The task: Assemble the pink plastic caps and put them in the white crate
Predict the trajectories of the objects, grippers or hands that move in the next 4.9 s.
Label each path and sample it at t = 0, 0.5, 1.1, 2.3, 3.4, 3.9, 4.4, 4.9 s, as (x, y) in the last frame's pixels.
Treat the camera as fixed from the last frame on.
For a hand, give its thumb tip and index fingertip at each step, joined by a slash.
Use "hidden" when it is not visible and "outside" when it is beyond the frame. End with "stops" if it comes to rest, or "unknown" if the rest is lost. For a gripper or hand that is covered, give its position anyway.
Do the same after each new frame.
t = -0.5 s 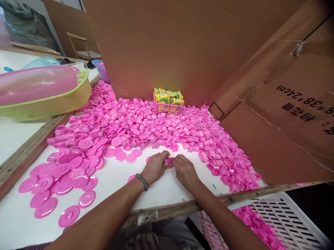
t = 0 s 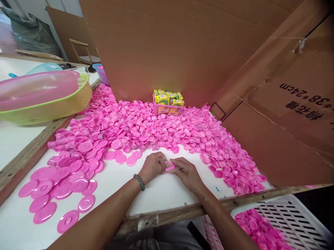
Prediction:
pink plastic cap: hidden hidden hidden (159, 160) (165, 156) (169, 161) (167, 163) (168, 166)
left hand: (173, 165)/(166, 163) (173, 166)/(166, 164) (175, 167)/(168, 164) (162, 169)/(157, 162) (166, 159)/(165, 155) (168, 160)/(165, 158) (170, 160)/(162, 158) (170, 163)/(164, 160)

